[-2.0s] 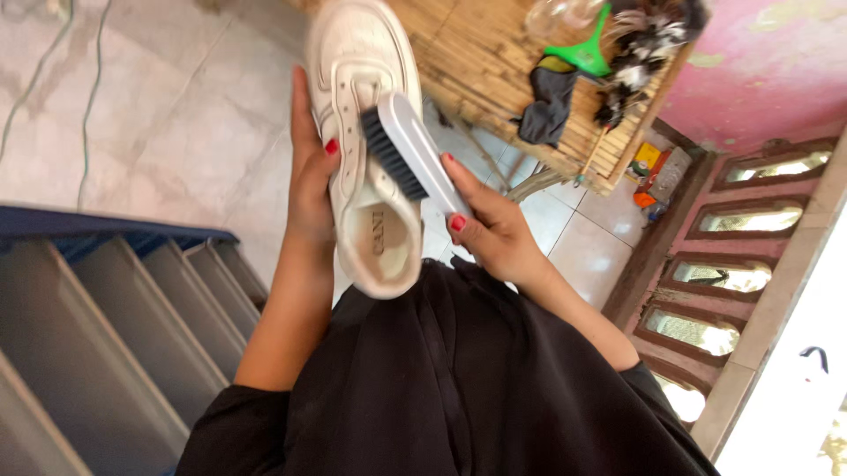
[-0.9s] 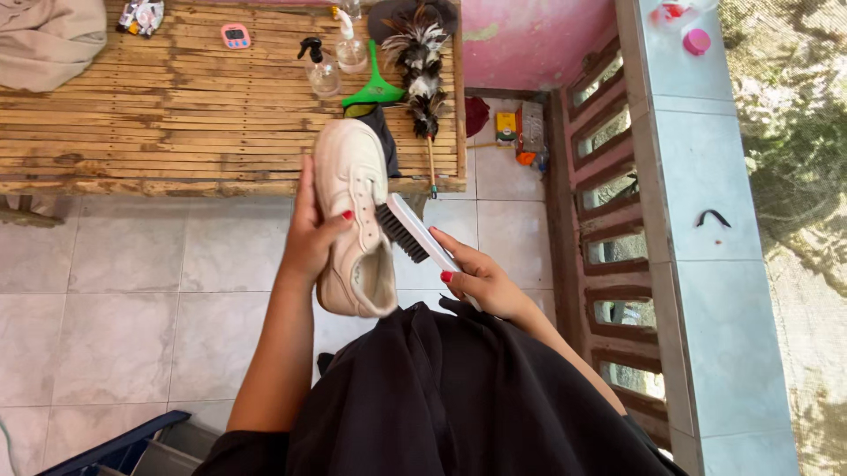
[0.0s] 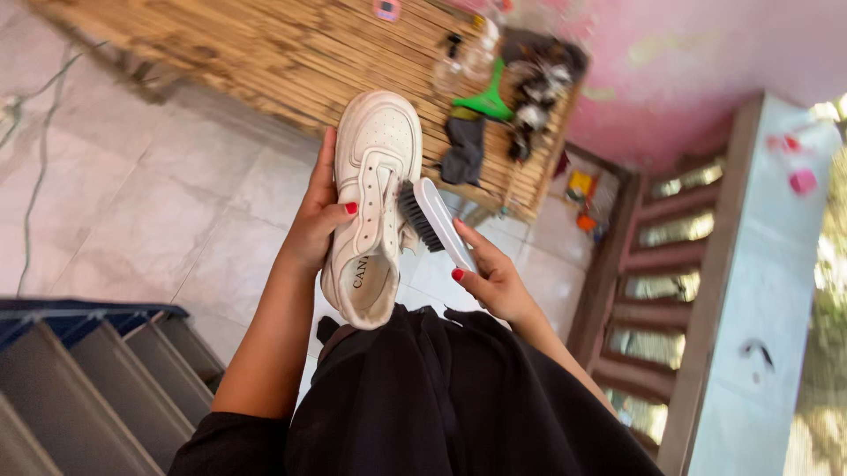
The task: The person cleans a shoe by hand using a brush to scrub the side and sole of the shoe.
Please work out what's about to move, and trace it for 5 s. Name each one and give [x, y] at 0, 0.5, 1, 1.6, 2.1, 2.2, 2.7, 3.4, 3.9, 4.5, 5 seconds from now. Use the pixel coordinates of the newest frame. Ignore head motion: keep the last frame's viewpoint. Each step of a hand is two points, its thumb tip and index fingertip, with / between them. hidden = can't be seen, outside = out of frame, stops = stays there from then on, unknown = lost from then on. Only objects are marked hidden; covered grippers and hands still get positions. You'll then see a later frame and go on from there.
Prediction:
cream laceless sneaker: [372, 208] [169, 252] [63, 269] [177, 237] [344, 233] [381, 243] [535, 250] [525, 141] [522, 69] [605, 82] [656, 205]
white and grey scrub brush: [438, 225] [295, 213] [177, 253] [268, 215] [399, 245] [474, 223] [558, 269] [589, 137] [570, 88] [575, 183] [626, 284]
left hand: [357, 207]/[336, 126] [115, 271]/[101, 179] [4, 295]/outside [149, 246]/[142, 150] [330, 240]/[359, 148] [366, 252]/[394, 161] [527, 264]/[552, 181] [520, 163]/[546, 80] [505, 97]/[534, 7] [581, 108]/[606, 28] [647, 222]/[647, 141]
right hand: [457, 277]/[458, 225] [321, 265]/[320, 207] [226, 298]/[201, 243] [282, 271]/[289, 216] [400, 305]/[420, 256] [460, 278]/[493, 241] [552, 324]/[580, 280] [566, 194]/[597, 151] [550, 137]/[586, 99] [544, 214]/[583, 196] [598, 328]/[633, 303]

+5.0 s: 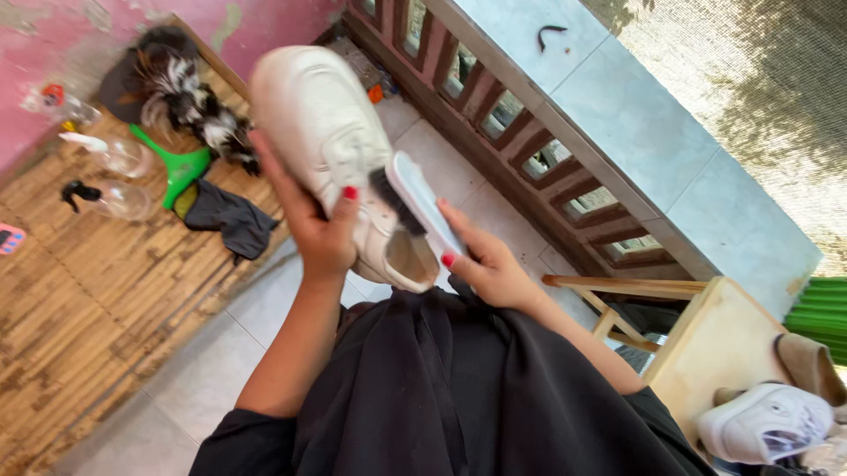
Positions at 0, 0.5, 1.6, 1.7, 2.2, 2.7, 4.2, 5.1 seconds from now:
cream laceless sneaker: [341, 165] [436, 185] [236, 286] [191, 302] [25, 412] outside [355, 361] [400, 355]
white and grey scrub brush: [420, 206] [491, 206] [325, 269] [309, 289] [204, 391] [137, 384] [463, 333] [483, 321]
left hand: [355, 186]/[259, 141] [446, 202]/[364, 166] [236, 299]/[137, 283] [193, 312]/[92, 301] outside outside [377, 375]/[274, 387] [420, 373]/[320, 380]
right hand: [449, 260]/[441, 209] [529, 258]/[517, 207] [376, 313]/[349, 261] [369, 326]/[334, 276] [279, 401]/[216, 370] [199, 400]/[148, 367] [500, 363]/[486, 326] [516, 353]/[505, 315]

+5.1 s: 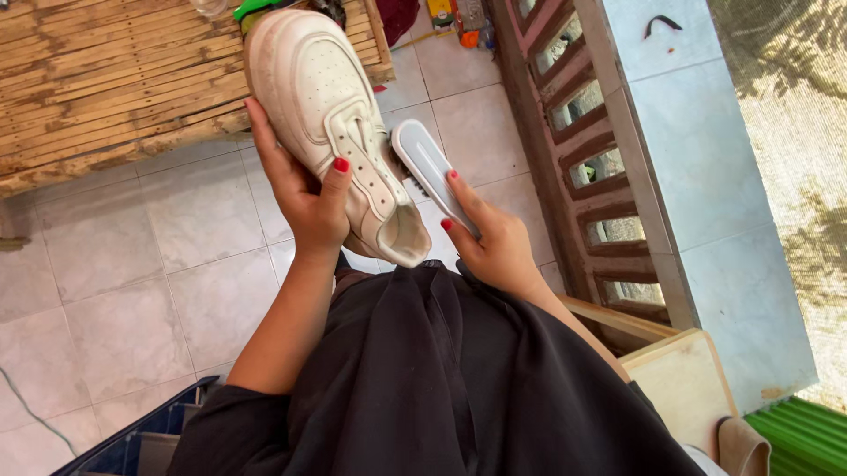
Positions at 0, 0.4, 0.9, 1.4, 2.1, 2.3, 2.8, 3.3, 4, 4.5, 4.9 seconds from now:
cream laceless sneaker: [336, 135] [341, 130] [287, 137] [196, 113] [72, 139] [24, 123] [39, 119] [54, 121] [67, 125] [68, 121] [67, 118]
white and grey scrub brush: [431, 173] [433, 181] [419, 172] [328, 201] [208, 176] [192, 204] [211, 146] [197, 170] [213, 175] [225, 168] [225, 165]
left hand: [345, 159]/[253, 110] [345, 153]/[255, 102] [283, 161]/[199, 113] [184, 137]/[110, 84] [33, 147]/outside outside [2, 127]/outside [27, 134]/outside [42, 146]/outside [43, 142]/outside [47, 141]/outside
right hand: [448, 226]/[454, 174] [452, 236]/[456, 183] [437, 230]/[445, 176] [361, 260]/[355, 203] [235, 242]/[238, 183] [227, 260]/[219, 201] [223, 216]/[235, 157] [219, 234]/[215, 173] [234, 234]/[229, 177] [240, 231]/[241, 177] [244, 224]/[237, 169]

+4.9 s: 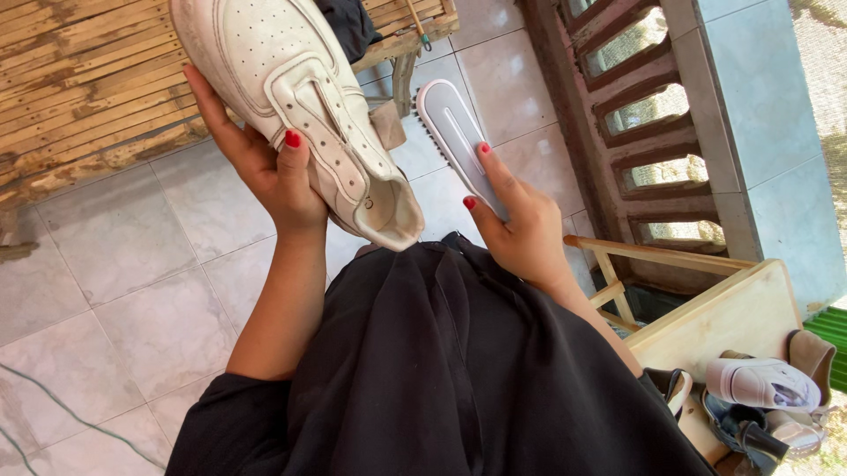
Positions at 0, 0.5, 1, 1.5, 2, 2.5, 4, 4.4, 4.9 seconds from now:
cream laceless sneaker: [300, 102] [293, 99] [319, 111] [297, 116] [293, 118] [297, 125] [282, 133] [308, 129] [371, 144]
white and grey scrub brush: [458, 143] [459, 145] [419, 180] [435, 170] [427, 172] [409, 183] [416, 176] [429, 190] [455, 177]
left hand: [298, 131]/[199, 84] [279, 127]/[190, 79] [325, 148]/[221, 94] [298, 151]/[190, 99] [294, 153]/[188, 104] [296, 157]/[191, 103] [265, 140]/[184, 76] [287, 116]/[227, 62] [367, 128]/[290, 80]
right hand: [469, 203]/[484, 146] [471, 207]/[488, 150] [455, 236]/[454, 173] [471, 242]/[470, 179] [453, 230]/[452, 174] [448, 245]/[438, 180] [460, 237]/[441, 172] [464, 250]/[455, 185] [504, 235]/[482, 172]

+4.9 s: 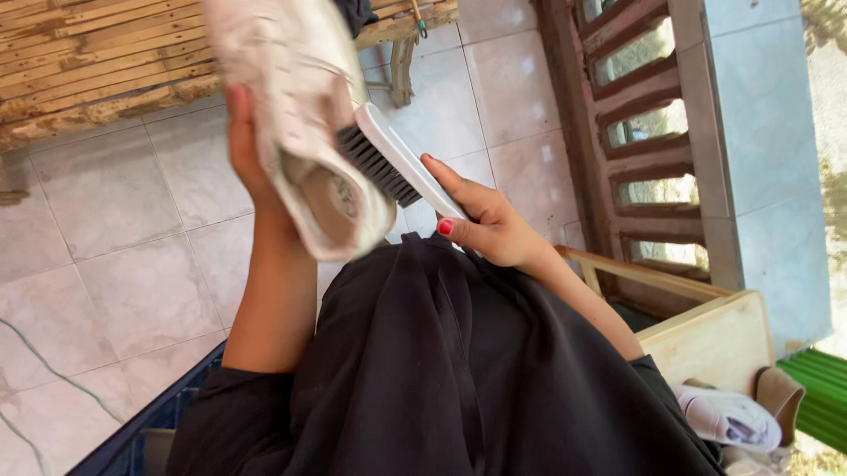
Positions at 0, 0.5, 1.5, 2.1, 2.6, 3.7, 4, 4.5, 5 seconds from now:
cream laceless sneaker: [302, 116] [438, 158] [454, 165] [294, 216] [195, 274] [163, 434] [280, 297] [366, 383] [499, 441]
white and grey scrub brush: [396, 161] [492, 115] [509, 141] [315, 202] [227, 216] [296, 278] [324, 209] [415, 282] [518, 389]
left hand: [290, 97]/[217, 39] [436, 162]/[399, 76] [466, 173]/[425, 73] [306, 214]/[213, 142] [211, 265]/[90, 222] outside [249, 373]/[212, 322] [370, 447]/[326, 415] outside/[467, 461]
right hand: [440, 227]/[427, 160] [506, 188]/[530, 120] [534, 183]/[530, 129] [379, 227]/[327, 184] [289, 239]/[244, 191] [353, 255]/[293, 251] [392, 198]/[330, 192] [458, 256]/[408, 274] [541, 358]/[535, 371]

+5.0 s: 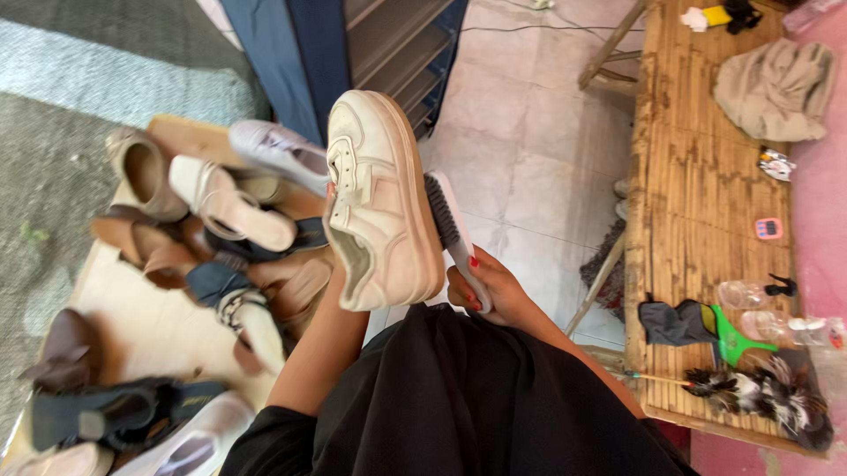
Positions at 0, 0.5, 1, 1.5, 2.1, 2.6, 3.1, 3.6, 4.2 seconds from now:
cream laceless sneaker: [383, 202] [380, 255] [398, 247] [412, 222] [467, 193] [418, 201] [252, 281] [148, 427] outside
white and grey scrub brush: [453, 230] [434, 251] [450, 260] [452, 287] [516, 205] [476, 203] [312, 262] [222, 377] [202, 455]
left hand: [353, 186]/[382, 171] [312, 249]/[332, 216] [358, 235]/[391, 229] [377, 214]/[409, 198] [431, 182]/[459, 172] [390, 197]/[415, 175] [205, 308]/[229, 257] outside/[125, 402] outside
right hand: [472, 259]/[446, 256] [445, 290]/[426, 270] [464, 315]/[475, 267] [488, 328]/[480, 276] [542, 247]/[535, 203] [513, 239]/[492, 191] [380, 285]/[330, 242] [280, 356]/[224, 340] [258, 404]/[192, 422]

